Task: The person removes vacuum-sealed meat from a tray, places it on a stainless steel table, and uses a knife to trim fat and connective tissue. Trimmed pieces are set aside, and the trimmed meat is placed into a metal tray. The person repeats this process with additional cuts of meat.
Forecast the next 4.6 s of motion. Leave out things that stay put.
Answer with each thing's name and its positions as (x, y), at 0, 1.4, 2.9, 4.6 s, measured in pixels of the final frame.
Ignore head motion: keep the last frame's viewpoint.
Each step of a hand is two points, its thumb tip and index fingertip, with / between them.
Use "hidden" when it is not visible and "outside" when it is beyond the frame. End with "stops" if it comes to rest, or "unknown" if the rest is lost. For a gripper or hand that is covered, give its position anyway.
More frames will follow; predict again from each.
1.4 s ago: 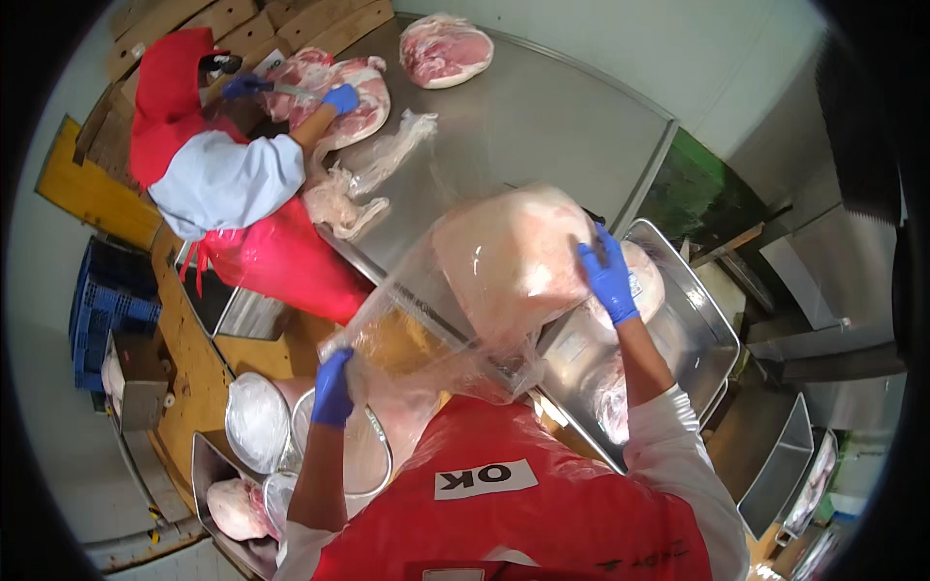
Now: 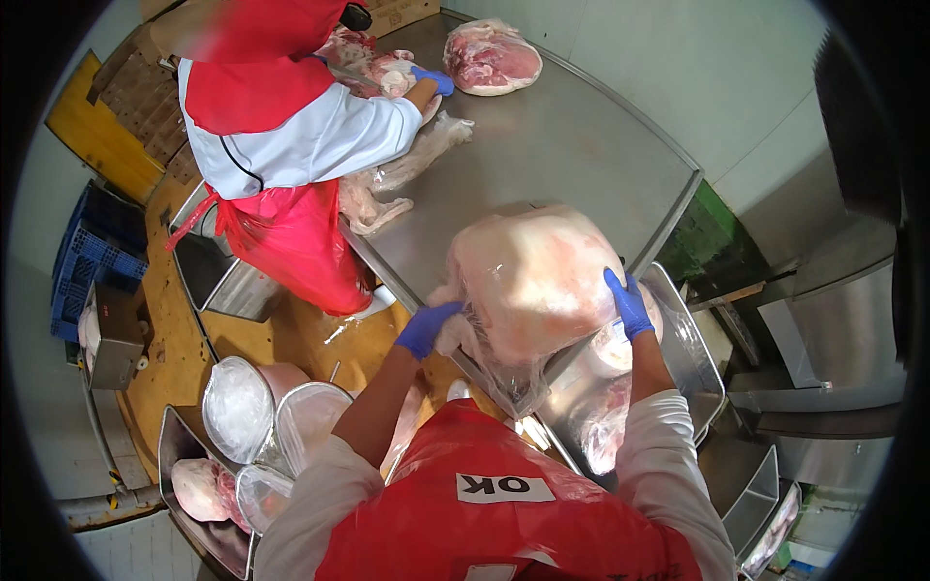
large raw pork leg: (535, 282) (533, 284) (495, 316) (595, 274)
clear plastic meat wrap: (468, 334) (461, 342) (418, 373) (435, 326)
left hand: (456, 301)/(462, 301) (459, 297)/(459, 298) (420, 354)/(435, 353) (348, 337)/(356, 348)
right hand: (606, 272)/(613, 270) (608, 277)/(620, 276) (569, 302)/(571, 300) (676, 285)/(655, 276)

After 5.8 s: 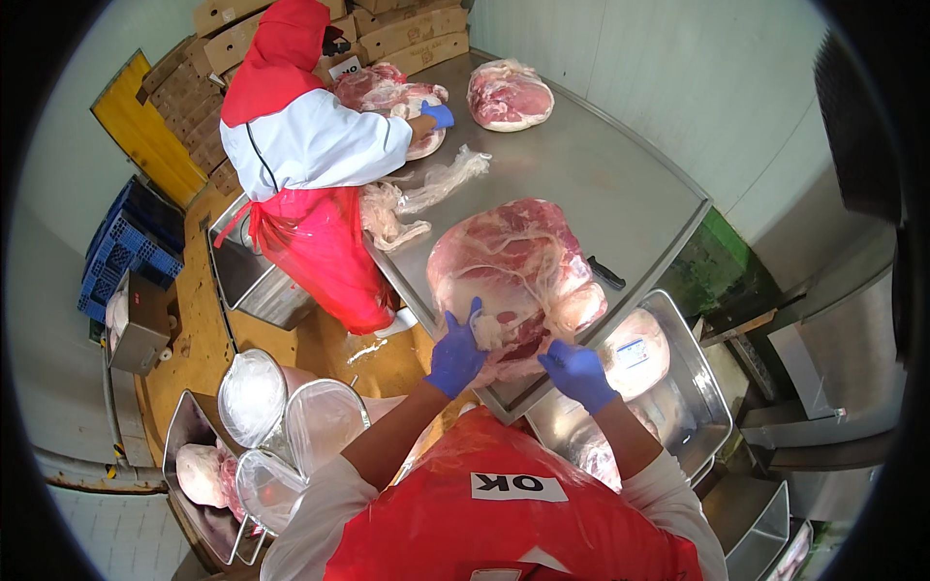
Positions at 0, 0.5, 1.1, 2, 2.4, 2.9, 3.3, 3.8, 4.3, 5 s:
large raw pork leg: (516, 282) (497, 280) (517, 291) (533, 285) (519, 281) (499, 271) (491, 280) (506, 251) (515, 274) (512, 271)
clear plastic meat wrap: (516, 334) (517, 304) (562, 349) (547, 320) (519, 304) (473, 269) (471, 277) (482, 230) (491, 262) (503, 255)
left hand: (488, 348)/(477, 301) (483, 340)/(472, 294) (476, 332)/(470, 286) (492, 325)/(488, 291) (492, 313)/(488, 278) (484, 299)/(487, 263) (481, 297)/(488, 261) (470, 285)/(475, 235) (444, 298)/(427, 283) (445, 278)/(430, 266)
right hand: (541, 363)/(553, 350) (567, 235)/(577, 241) (590, 404)/(597, 407) (596, 444)/(601, 444) (563, 282)/(556, 266) (419, 147)/(402, 133) (399, 132)/(391, 107) (633, 257)/(639, 256) (614, 294)/(617, 281) (616, 293)/(616, 294)

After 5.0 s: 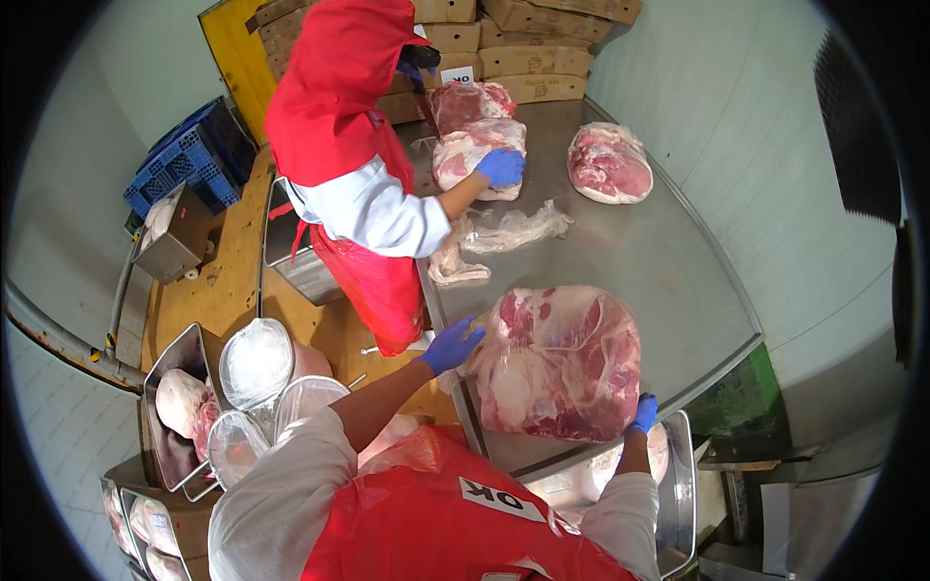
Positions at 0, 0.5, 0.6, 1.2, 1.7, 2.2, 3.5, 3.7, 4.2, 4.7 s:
left hand: (483, 336)/(472, 315) (538, 354)/(535, 305) (550, 358)/(551, 311) (558, 360)/(558, 319) stops

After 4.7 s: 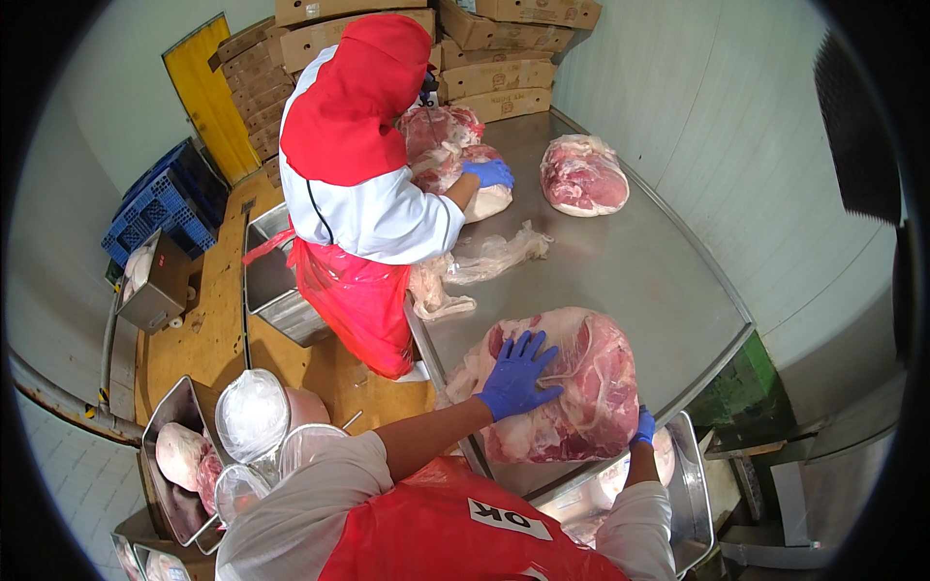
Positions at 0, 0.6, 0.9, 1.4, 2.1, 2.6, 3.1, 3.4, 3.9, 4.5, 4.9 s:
clear plastic meat wrap: (570, 388) (570, 388) (570, 388) (570, 388) (570, 388) (570, 388) (570, 388) (568, 392) (611, 380) (545, 395) (538, 393)
right hand: (633, 403)/(628, 405) (632, 399)/(623, 402) (632, 399)/(621, 399) (624, 402)/(619, 405) (621, 407)/(623, 406) (620, 408)/(622, 406) (615, 409)/(619, 404) (614, 399)/(629, 385) (664, 387)/(663, 394) (641, 371)/(675, 355) (583, 360)/(588, 363)

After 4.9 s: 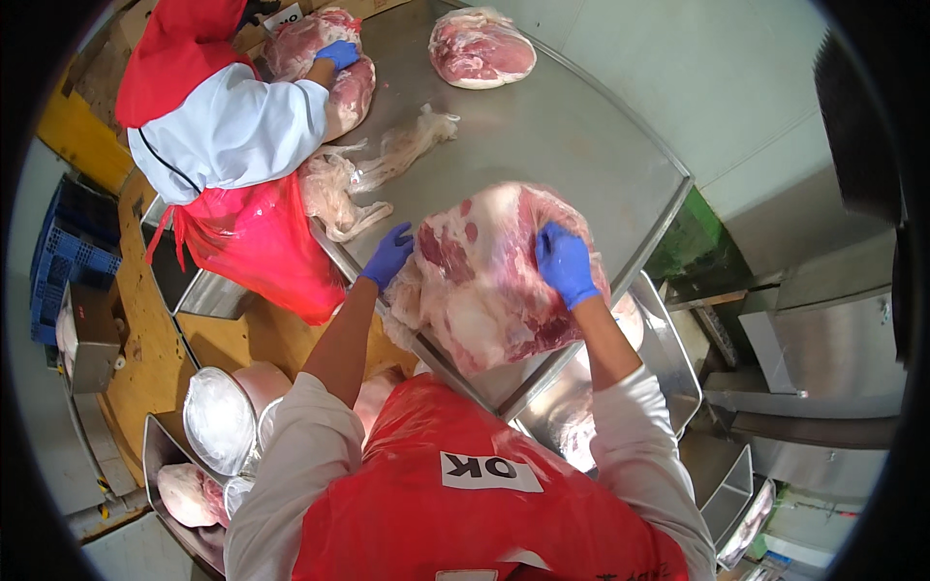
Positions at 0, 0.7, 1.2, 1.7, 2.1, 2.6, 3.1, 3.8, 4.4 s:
large raw pork leg: (501, 276) (518, 281) (517, 283) (506, 273) (499, 274) (517, 284) (520, 284) (506, 282) (497, 281)
clear plastic meat wrap: (494, 283) (487, 288) (472, 310) (479, 307) (502, 304) (539, 307) (551, 344) (518, 343) (486, 334)
left hand: (410, 244)/(406, 227) (423, 263)/(420, 264) (425, 280)/(423, 273) (423, 296)/(422, 290) (408, 312)/(396, 302) (423, 353)/(407, 334) (535, 385)/(502, 381) (476, 354)/(463, 362) (431, 320)/(411, 330)
right hand: (535, 236)/(542, 238) (550, 188)/(557, 183) (555, 331)/(576, 293) (544, 276)/(555, 269) (581, 333)/(597, 328) (541, 388)/(548, 387) (588, 328)/(579, 337) (578, 340)/(562, 339) (515, 390)/(511, 388)

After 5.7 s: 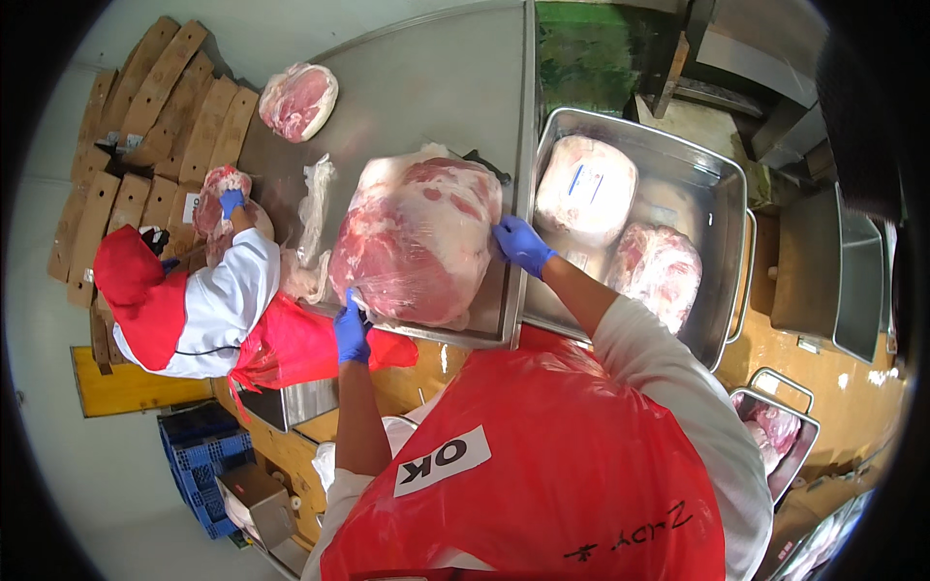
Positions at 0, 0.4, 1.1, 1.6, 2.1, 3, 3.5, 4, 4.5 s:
large raw pork leg: (417, 240) (420, 243) (415, 247) (417, 244) (387, 264) (386, 256) (370, 266) (382, 259) (407, 250)
clear plastic meat wrap: (407, 269) (444, 279) (425, 270) (429, 269) (404, 276) (414, 251) (418, 258) (463, 280) (466, 305)
left hand: (349, 294)/(363, 299) (429, 328)/(436, 318) (390, 302)/(401, 283) (434, 332)/(439, 327) (382, 294)/(386, 293) (397, 291)/(371, 280) (486, 298)/(491, 313) (443, 324)/(435, 313) (447, 323)/(434, 296)
right hand: (491, 226)/(492, 240) (530, 261)/(534, 258) (502, 223)/(492, 226) (501, 228)/(488, 238) (489, 261)/(501, 274) (460, 244)/(479, 249) (458, 259)/(452, 234) (475, 228)/(497, 227) (511, 302)/(521, 290)

